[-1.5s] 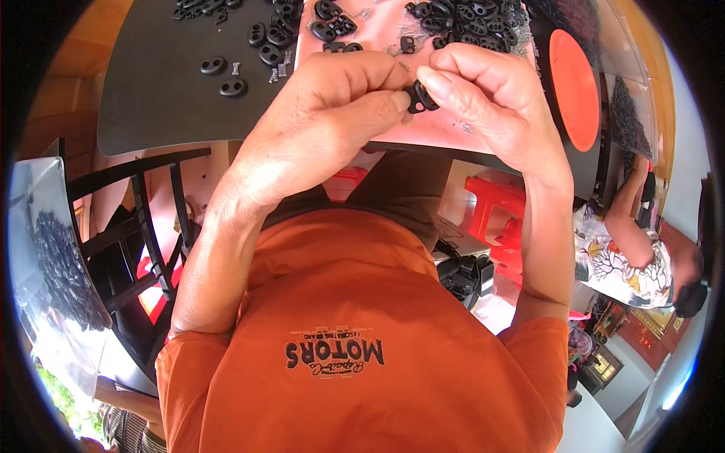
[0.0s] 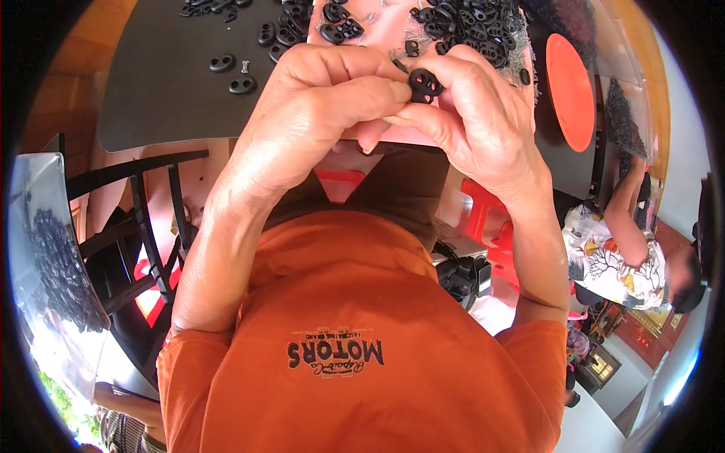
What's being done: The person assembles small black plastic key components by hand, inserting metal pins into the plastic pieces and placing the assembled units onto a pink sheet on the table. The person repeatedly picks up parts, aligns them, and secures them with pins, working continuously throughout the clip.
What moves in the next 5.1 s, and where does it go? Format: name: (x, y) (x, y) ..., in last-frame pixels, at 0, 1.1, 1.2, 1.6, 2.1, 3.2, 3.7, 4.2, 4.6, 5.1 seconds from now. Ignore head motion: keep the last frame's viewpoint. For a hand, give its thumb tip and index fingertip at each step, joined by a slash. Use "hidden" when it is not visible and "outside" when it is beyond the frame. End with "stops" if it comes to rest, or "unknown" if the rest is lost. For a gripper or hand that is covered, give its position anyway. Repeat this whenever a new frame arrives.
black oval plastic shell with holes: (424, 83) (413, 84) (414, 88) (410, 99) (403, 100) (403, 107) (396, 88) (401, 95) (401, 94) (402, 100)
small black plastic insert with spring: (421, 97) hidden hidden hidden (401, 115) (403, 122) (399, 100) (401, 112) (405, 118) (403, 119)
left hand: (394, 89)/(402, 99) (391, 81)/(411, 82) (393, 84)/(411, 88) (394, 92)/(393, 119) (386, 93)/(384, 124) (387, 103)/(389, 123) (377, 81)/(394, 97) (385, 91)/(390, 115) (381, 97)/(378, 123) (387, 105)/(394, 115)
right hand: (389, 113)/(416, 56) (401, 114)/(430, 128) (404, 108)/(428, 130) (405, 123)/(426, 138) (396, 129)/(421, 110) (386, 134)/(409, 101) (394, 112)/(402, 135) (416, 110)/(400, 138) (423, 112)/(403, 137) (422, 112)/(404, 140)

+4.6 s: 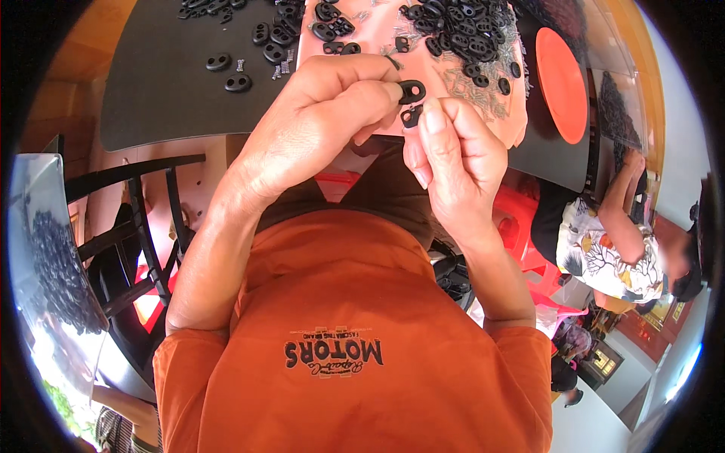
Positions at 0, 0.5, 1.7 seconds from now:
left hand: (391, 94)/(386, 120) (396, 102)/(401, 113) (407, 88)/(396, 113)
right hand: (431, 110)/(411, 134) (430, 110)/(411, 137) (444, 124)/(426, 126)

